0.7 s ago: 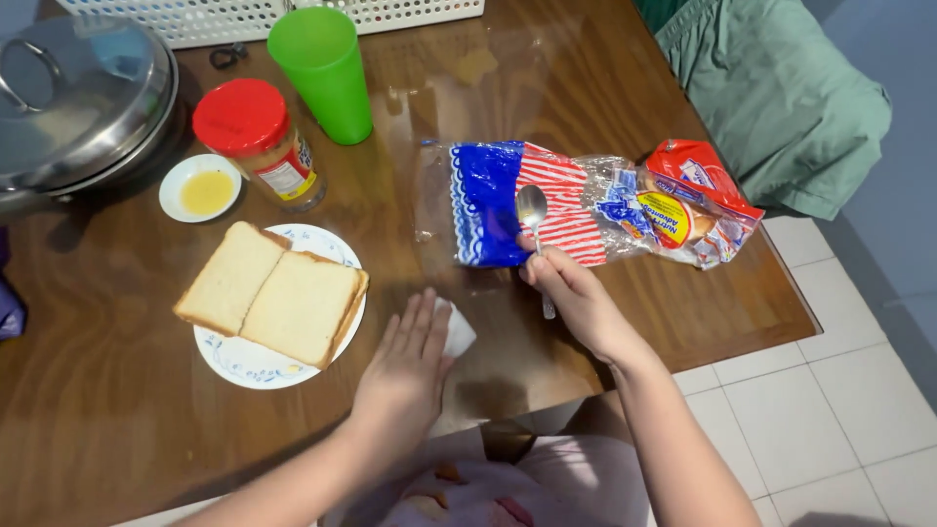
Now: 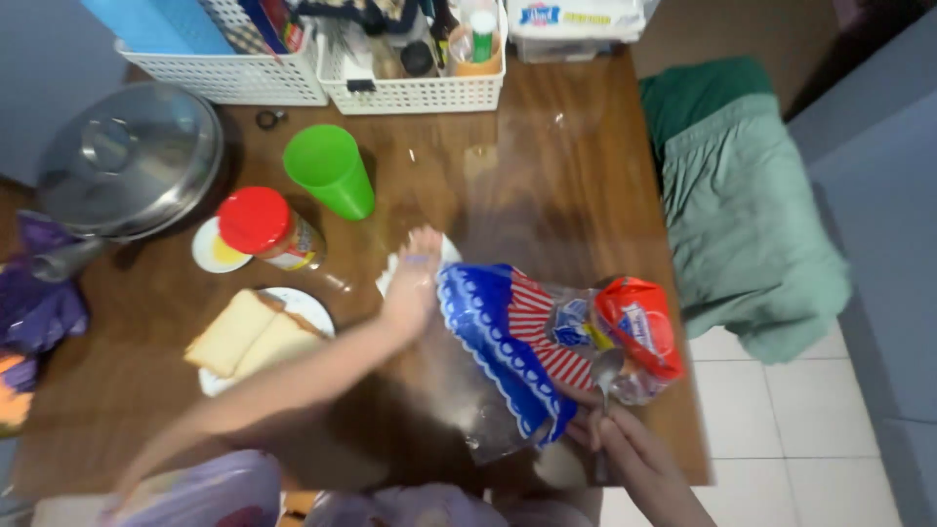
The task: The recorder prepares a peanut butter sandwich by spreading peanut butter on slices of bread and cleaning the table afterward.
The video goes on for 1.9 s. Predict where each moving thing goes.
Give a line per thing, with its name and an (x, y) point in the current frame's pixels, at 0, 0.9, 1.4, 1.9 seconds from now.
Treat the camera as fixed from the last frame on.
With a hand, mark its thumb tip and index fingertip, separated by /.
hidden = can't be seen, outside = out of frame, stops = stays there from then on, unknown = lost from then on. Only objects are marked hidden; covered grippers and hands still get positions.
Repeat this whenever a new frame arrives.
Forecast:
white paper napkin: (417, 266) (793, 392) (492, 323) hidden
metal spoon: (605, 403) outside (917, 306) (675, 262)
red, white and blue plastic bread bag: (553, 344) (628, 380) (578, 324) (485, 367)
left hand: (429, 275)/(434, 234) (753, 383)/(758, 376) (465, 275)/(481, 315) (452, 421)/(461, 399)
right hand: (605, 425)/(588, 424) outside outside/(919, 407) (687, 308)/(648, 296)

